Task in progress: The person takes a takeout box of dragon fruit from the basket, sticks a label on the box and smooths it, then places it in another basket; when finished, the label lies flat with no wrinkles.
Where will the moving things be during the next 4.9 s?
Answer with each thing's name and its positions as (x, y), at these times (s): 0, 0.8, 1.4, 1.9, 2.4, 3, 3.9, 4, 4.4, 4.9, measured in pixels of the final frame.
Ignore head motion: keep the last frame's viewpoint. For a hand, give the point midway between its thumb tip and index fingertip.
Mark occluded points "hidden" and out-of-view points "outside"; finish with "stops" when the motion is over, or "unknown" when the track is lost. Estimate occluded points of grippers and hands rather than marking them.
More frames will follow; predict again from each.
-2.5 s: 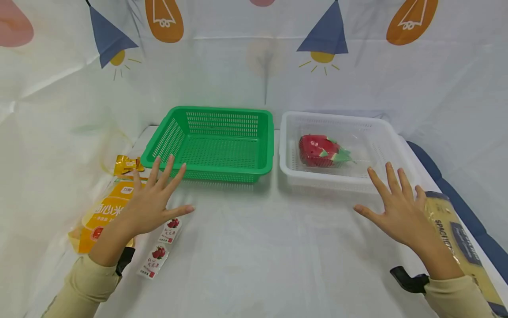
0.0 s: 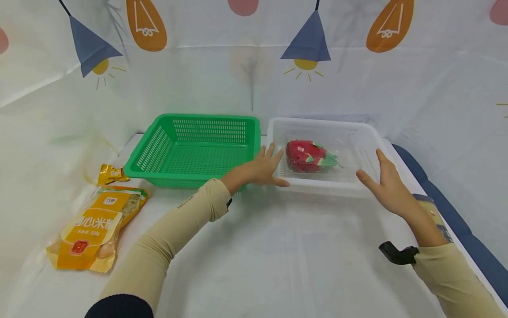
right hand: (374, 158) (363, 145) (358, 149) (352, 151) (352, 155) (348, 153) (349, 150) (349, 149) (359, 146) (363, 144)

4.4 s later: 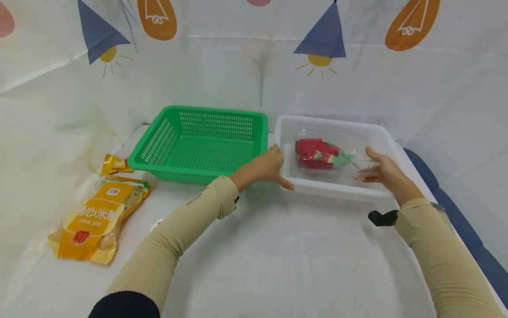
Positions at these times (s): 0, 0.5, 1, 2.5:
clear plastic takeout box of dragon fruit: (331, 155) (334, 152) (338, 148) (347, 152)
right hand: (371, 148) (376, 147) (380, 145) (401, 151)

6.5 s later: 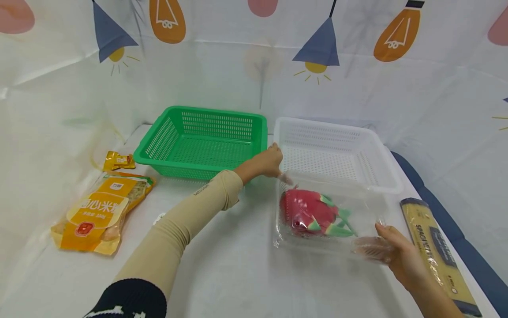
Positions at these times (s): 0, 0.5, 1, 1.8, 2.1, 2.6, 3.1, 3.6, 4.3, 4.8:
clear plastic takeout box of dragon fruit: (329, 215) (328, 218) (318, 229) (289, 227) (279, 223) (273, 220) stops
right hand: (382, 231) (379, 234) (371, 243) (337, 236) (326, 235) (318, 230) (315, 229) (314, 228) (316, 225) (337, 219)

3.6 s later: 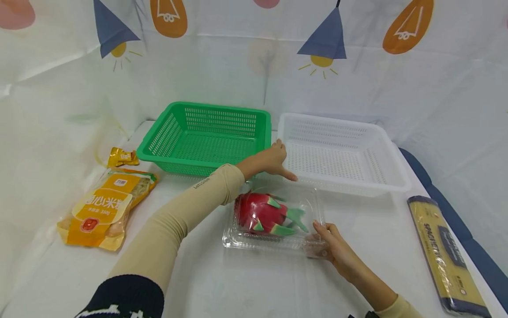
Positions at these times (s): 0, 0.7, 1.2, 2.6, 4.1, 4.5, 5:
white label backing strip: (162, 214) (162, 214) (162, 214) (157, 244) (210, 196) (233, 191) (251, 191)
dragon fruit label sticker: hidden hidden (163, 224) (167, 225) (218, 185) (241, 181) (263, 180)
left hand: (292, 162) (283, 160) (209, 176) (161, 238) (210, 189) (234, 184) (257, 183)
right hand: (318, 227) (321, 224) (342, 218) (362, 206) (339, 190) (326, 188) (303, 188)

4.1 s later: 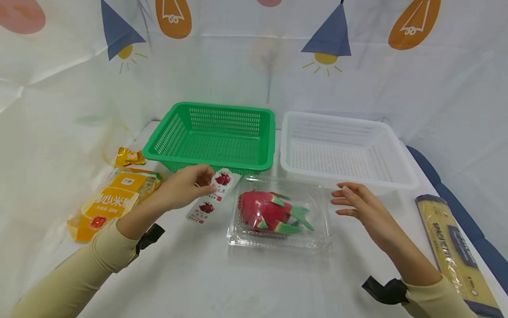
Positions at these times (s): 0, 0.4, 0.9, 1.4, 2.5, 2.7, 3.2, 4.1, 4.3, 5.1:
white label backing strip: (214, 194) (237, 190) (254, 189) (260, 190) (262, 195) (261, 196) (256, 198) (264, 197) (260, 197) (178, 194)
dragon fruit label sticker: (221, 184) (244, 179) (265, 179) (274, 182) (277, 185) (275, 187) (270, 192) (287, 189) (291, 184) (295, 197)
left hand: (213, 187) (237, 182) (260, 181) (268, 182) (274, 180) (277, 176) (277, 175) (252, 173) (241, 169) (167, 179)
right hand: (343, 188) (329, 186) (306, 186) (295, 186) (291, 185) (289, 185) (285, 188) (303, 190) (310, 189) (314, 191)

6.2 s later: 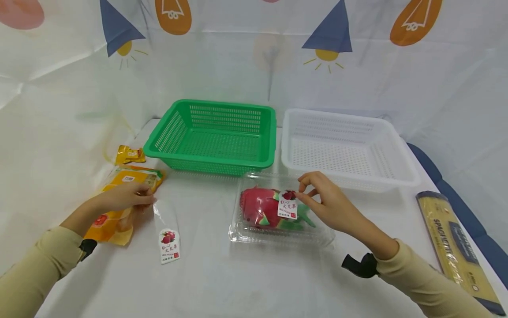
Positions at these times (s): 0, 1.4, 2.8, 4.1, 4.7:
white label backing strip: (167, 230) hidden hidden (176, 253) (176, 253)
left hand: (149, 205) (281, 240) unknown
right hand: (302, 196) (300, 198) (295, 196) (297, 185) (319, 186)

